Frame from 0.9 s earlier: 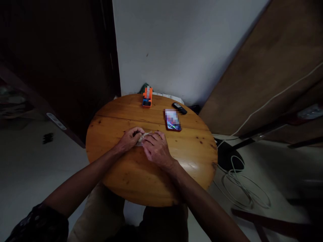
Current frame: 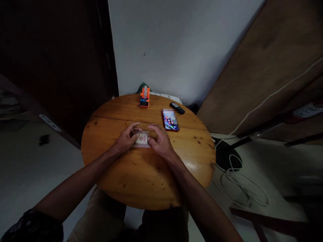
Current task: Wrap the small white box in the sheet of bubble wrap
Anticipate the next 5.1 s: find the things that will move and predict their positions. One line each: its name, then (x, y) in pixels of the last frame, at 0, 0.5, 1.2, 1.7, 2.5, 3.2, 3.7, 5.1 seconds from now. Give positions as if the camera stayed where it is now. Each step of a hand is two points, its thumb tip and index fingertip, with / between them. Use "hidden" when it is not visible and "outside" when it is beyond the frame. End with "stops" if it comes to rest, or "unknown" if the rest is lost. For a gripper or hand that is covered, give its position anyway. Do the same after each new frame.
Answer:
left hand: (140, 135)/(140, 124) (141, 135)/(141, 124) (140, 135)/(141, 128) (136, 133)/(136, 125) (133, 131)/(133, 127) (139, 137)/(139, 128) (141, 139)/(142, 132) (141, 137)/(142, 126)
right hand: (151, 137)/(147, 127) (143, 133)/(141, 135) (143, 142)/(138, 142) (147, 140)/(141, 140) (147, 142)/(145, 135) (144, 141)/(142, 141) (153, 131)/(151, 133) (150, 120)/(150, 123)

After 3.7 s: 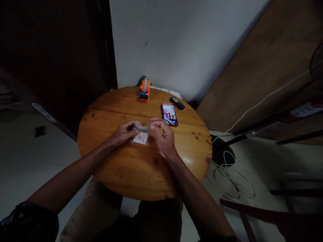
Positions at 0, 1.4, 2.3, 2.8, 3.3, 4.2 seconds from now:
sheet of bubble wrap: (141, 134) (142, 129) (148, 127) (147, 127) (144, 125) (142, 125)
left hand: (140, 132)/(141, 125) (139, 131)/(141, 120) (134, 124)/(137, 118) (136, 127)/(134, 120) (127, 122)/(124, 117) unknown
right hand: (152, 125)/(150, 127) (149, 114)/(150, 117) (158, 118)/(159, 123) (158, 118)/(158, 123) (160, 119)/(158, 118) (160, 121)/(159, 116)

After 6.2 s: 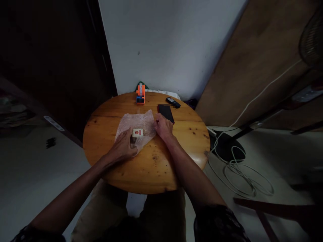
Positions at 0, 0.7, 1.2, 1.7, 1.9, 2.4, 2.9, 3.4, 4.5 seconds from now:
small white box: (137, 134) (137, 135) (173, 136) (177, 140) (177, 140) (177, 140) (177, 140) hidden (141, 130)
sheet of bubble wrap: (136, 131) (129, 136) (130, 136) (130, 136) (135, 136) stops
left hand: (136, 148)/(135, 130) (141, 153)/(133, 127) (144, 156)/(139, 133) (143, 154)/(141, 135) (144, 155)/(140, 135) (138, 148)/(134, 133) (146, 156)/(146, 139) (151, 160)/(150, 143) (151, 161)/(151, 145)
right hand: (155, 122)/(155, 115) (139, 138)/(139, 131) (173, 141)/(173, 132) (133, 144)/(127, 140) (141, 136)/(140, 133) (147, 132)/(146, 128) (150, 132)/(147, 127) (154, 133)/(151, 124) (140, 134)/(140, 127)

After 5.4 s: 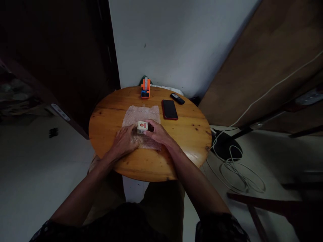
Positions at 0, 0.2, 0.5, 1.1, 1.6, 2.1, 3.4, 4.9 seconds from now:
sheet of bubble wrap: (141, 127) (141, 127) (141, 127) (141, 127) (143, 121) stops
left hand: (137, 141)/(136, 125) (137, 141)/(137, 124) (138, 141)/(137, 124) (132, 146)/(135, 147) (133, 134)/(135, 136) (135, 124)/(136, 124) (144, 126)/(142, 122) (146, 125)/(145, 125)
right hand: (144, 132)/(142, 122) (144, 133)/(142, 122) (145, 133)/(142, 123) (145, 133)/(143, 121) (145, 127)/(144, 120) (146, 127)/(147, 128) (151, 123)/(153, 123) (155, 119)/(156, 118)

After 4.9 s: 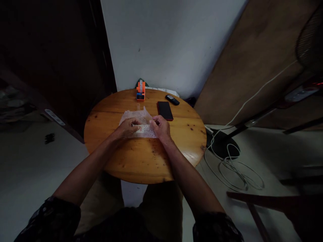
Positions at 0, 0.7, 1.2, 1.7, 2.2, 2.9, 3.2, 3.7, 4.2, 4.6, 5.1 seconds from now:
small white box: (143, 130) (139, 130) (138, 130) (136, 130) (135, 130) (137, 130) (139, 130) (142, 129) stops
sheet of bubble wrap: (139, 124) (135, 123) (134, 122) (132, 124) (131, 122) (137, 122) (140, 121) (144, 126) (144, 126) (143, 125) (140, 123)
left hand: (140, 127)/(140, 126) (139, 127)/(141, 126) (138, 128)/(141, 127) (122, 129)/(119, 127) (125, 131)/(121, 130) (134, 128)/(135, 125) (139, 129)/(139, 128) (138, 130)/(138, 130) (139, 131)/(137, 131) stops
right hand: (150, 121)/(151, 120) (144, 130)/(139, 130) (141, 133)/(137, 132) (136, 134)/(133, 131) (133, 132)/(132, 131) (140, 130)/(135, 127) (143, 129)/(137, 125) (155, 125)/(154, 121) (150, 128)/(153, 125) (150, 130)/(149, 125) (142, 124)/(143, 120)

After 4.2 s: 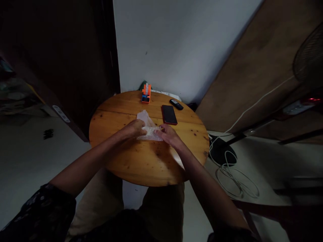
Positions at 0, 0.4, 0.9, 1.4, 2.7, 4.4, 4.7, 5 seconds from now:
sheet of bubble wrap: (149, 128) (148, 128) (145, 126) (144, 126) (144, 125) (144, 121) (145, 123) (145, 133)
left hand: (144, 133)/(142, 133) (145, 133)/(142, 132) (147, 132)/(143, 131) (147, 132)/(148, 124) (143, 133)/(147, 128) (142, 133)/(147, 130) (142, 133)/(142, 129) (142, 133)/(141, 122)
right hand: (155, 131)/(157, 128) (154, 132)/(154, 127) (148, 126)/(148, 122) (147, 133)/(145, 119) (148, 126)/(142, 121) (144, 117)/(148, 117) (145, 123)/(149, 121) (150, 133)/(149, 132)

